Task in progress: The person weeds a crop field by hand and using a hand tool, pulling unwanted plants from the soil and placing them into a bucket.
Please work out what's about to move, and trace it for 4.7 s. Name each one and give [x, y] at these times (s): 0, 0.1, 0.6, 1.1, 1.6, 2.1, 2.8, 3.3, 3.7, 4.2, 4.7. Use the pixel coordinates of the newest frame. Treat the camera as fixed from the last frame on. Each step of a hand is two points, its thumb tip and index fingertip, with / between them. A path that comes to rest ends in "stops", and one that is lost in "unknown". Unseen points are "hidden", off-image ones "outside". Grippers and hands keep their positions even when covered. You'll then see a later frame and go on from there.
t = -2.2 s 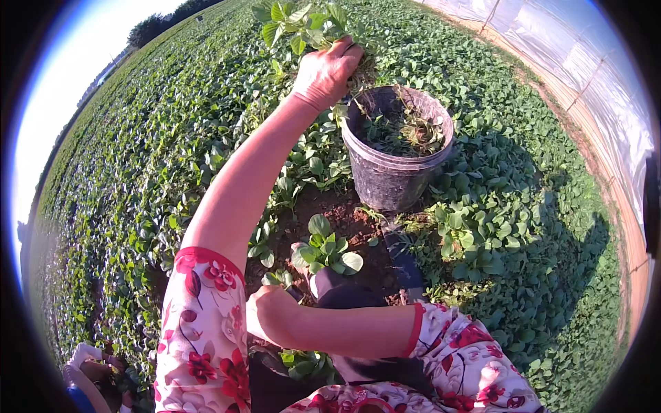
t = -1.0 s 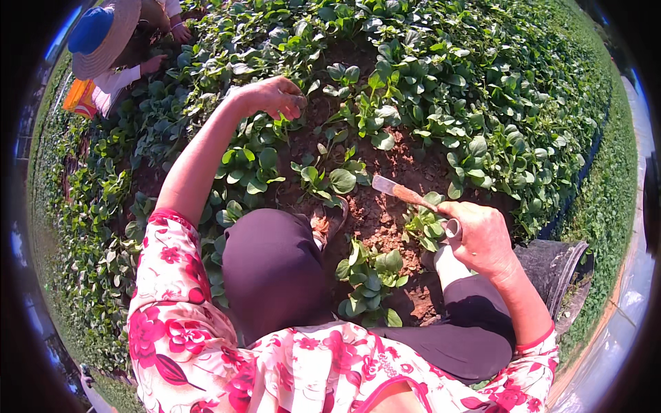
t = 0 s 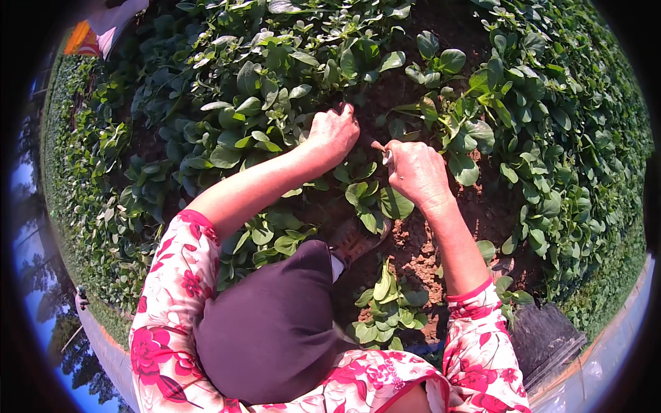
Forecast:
metal hand weeding tool: [380, 148] [382, 151] [377, 124] [357, 128] [355, 141] [348, 127] [372, 151] [366, 157] [362, 169] [352, 170] [357, 173]
bunch of thin weeds with roots: hidden hidden hidden hidden hidden [297, 82] [304, 86] [306, 139] hidden hidden hidden
left hand: [343, 134]/[342, 127] [345, 127]/[345, 120] [337, 110]/[336, 105] [303, 106]/[308, 100] [305, 105]/[305, 101] [301, 99]/[300, 98] [289, 94]/[291, 90] [313, 168]/[313, 164] [309, 137]/[309, 125] [308, 132]/[306, 129] [301, 139]/[298, 139]
right hand: [397, 163]/[394, 158] [402, 166]/[399, 161] [394, 141]/[388, 133] [369, 146]/[366, 133] [360, 153]/[360, 140] [357, 150]/[354, 138] [385, 180]/[384, 165] [375, 184]/[374, 164] [372, 197]/[373, 181] [355, 188]/[357, 178] [363, 204]/[364, 184]

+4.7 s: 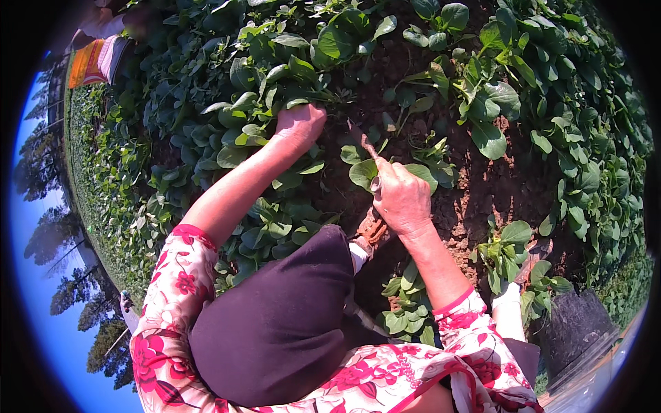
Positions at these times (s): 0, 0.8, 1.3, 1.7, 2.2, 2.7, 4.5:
metal hand weeding tool: [369, 148] [355, 150] [337, 145] [358, 158] [346, 160] [352, 185] [332, 148]
bunch of thin weeds with roots: hidden [306, 141] [307, 141] [307, 141] [298, 132] [291, 93] [308, 147]
left hand: [312, 121]/[310, 121] [296, 158]/[292, 157] [304, 121]/[301, 119] [295, 140]/[297, 135] [284, 134]/[289, 126] [277, 104]/[277, 94] [301, 150]/[300, 146]
right hand: [379, 181]/[377, 159] [371, 178]/[368, 161] [346, 151]/[345, 140] [372, 186]/[373, 174] [357, 164]/[352, 155] [367, 204]/[363, 190] [338, 161]/[340, 155]

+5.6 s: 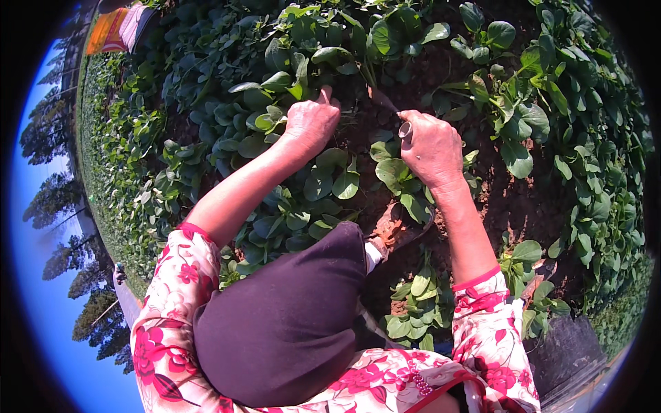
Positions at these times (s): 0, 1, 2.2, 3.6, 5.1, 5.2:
metal hand weeding tool: [390, 106] [386, 94] [360, 99] [337, 81] [345, 101] [323, 79]
left hand: [323, 119]/[321, 114] [329, 80]/[327, 74] [315, 115]/[317, 111] [310, 69]/[308, 70] [303, 73]/[299, 73] [299, 76]/[298, 76]
right hand: [413, 136]/[404, 118] [403, 124]/[399, 107] [376, 128]/[372, 119] [342, 87]/[343, 84] [350, 110]/[351, 101] [332, 83]/[334, 82]

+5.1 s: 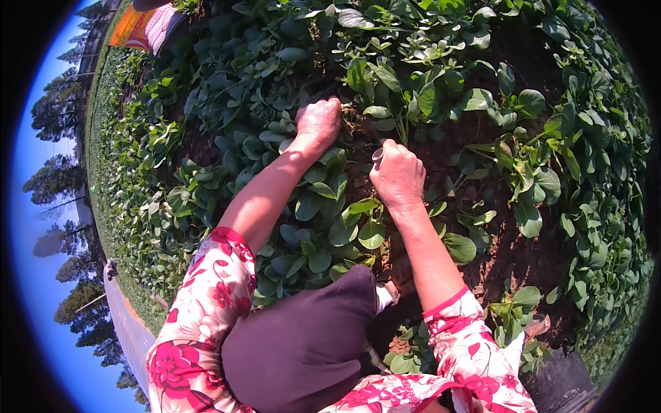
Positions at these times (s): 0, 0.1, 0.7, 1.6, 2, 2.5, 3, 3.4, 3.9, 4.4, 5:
metal hand weeding tool: [377, 151] [357, 125] [364, 145] [361, 154] [342, 139] [340, 140] [320, 129] [356, 133] [340, 109] [351, 125] [330, 128]
bunch of thin weeds with roots: [345, 114] [345, 112] [341, 144] [331, 106] [282, 51] [323, 120] [312, 125] [313, 123] [315, 113] hidden hidden
left hand: [335, 114]/[331, 113] [331, 116]/[329, 116] [322, 143]/[319, 140] [314, 110]/[315, 106] [271, 54]/[266, 46] [308, 126]/[304, 119] [302, 130]/[298, 127] [296, 132]/[291, 131] [303, 113]/[301, 100] [304, 134]/[297, 129] [293, 141]/[290, 142]
right hand: [381, 160]/[382, 151] [365, 131]/[367, 129] [377, 169]/[374, 160] [369, 163]/[364, 150] [360, 159]/[358, 154] [360, 161]/[359, 156] [331, 140]/[330, 134] [359, 138]/[352, 130] [349, 118]/[341, 110] [365, 133]/[355, 126] [339, 139]/[330, 133]

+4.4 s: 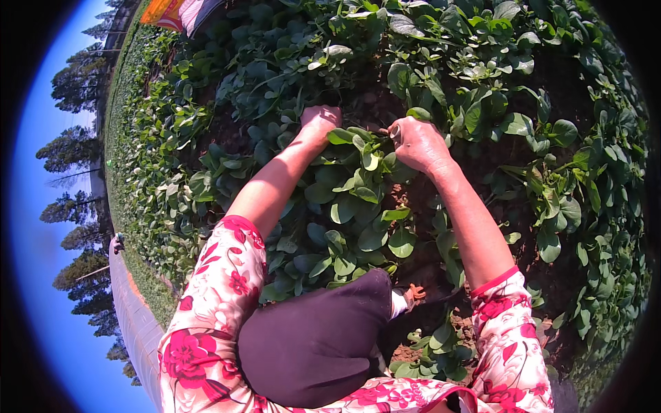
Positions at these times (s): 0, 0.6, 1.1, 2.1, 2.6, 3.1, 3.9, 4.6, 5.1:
metal hand weeding tool: [390, 131] [369, 131] [331, 123] [353, 134] [348, 144] [364, 145] [411, 132] [404, 129] [392, 120]
bunch of thin weeds with roots: hidden hidden hidden [322, 127] [329, 122] [346, 123] [373, 126] hidden hidden
left hand: [340, 133]/[333, 128] [327, 140]/[324, 139] [303, 126]/[303, 128] [308, 133]/[306, 133] [314, 118]/[313, 115] [298, 118]/[294, 113] [350, 123]/[354, 113] [363, 88]/[367, 77] [360, 91]/[359, 87]
right hand: [404, 141]/[394, 133] [377, 144]/[368, 136] [341, 132]/[336, 129] [366, 143]/[360, 139] [360, 148]/[358, 145] [369, 155]/[367, 147] [416, 140]/[417, 136] [408, 150]/[410, 141] [392, 132]/[392, 120]

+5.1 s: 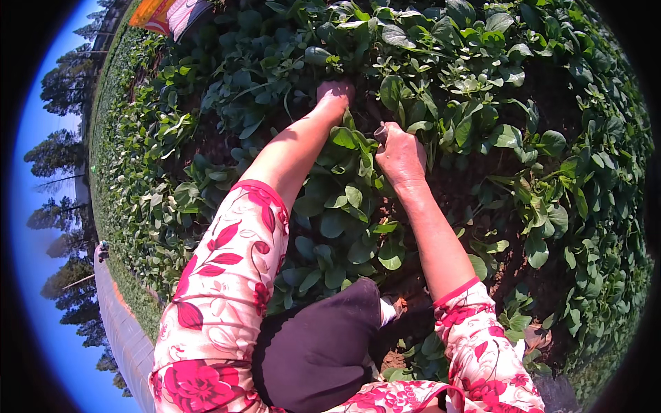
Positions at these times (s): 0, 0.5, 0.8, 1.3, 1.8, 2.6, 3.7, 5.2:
metal hand weeding tool: [380, 131] [384, 137] [357, 119] [371, 139] [378, 150] [345, 127] [337, 121] [424, 156]
bunch of thin weeds with roots: hidden hidden [344, 107] hidden hidden hidden hidden [389, 141]
left hand: [346, 101]/[346, 97] [339, 103]/[337, 97] [332, 115]/[329, 104] [325, 120]/[324, 112] [326, 111]/[325, 102] [309, 137]/[304, 126] [306, 105]/[302, 103] [386, 131]/[403, 123]
right hand: [380, 143]/[380, 131] [388, 154]/[385, 147] [361, 129]/[359, 119] [363, 150]/[367, 142] [370, 165]/[377, 156] [349, 143]/[346, 135] [340, 129]/[336, 126] [439, 182]/[437, 172]

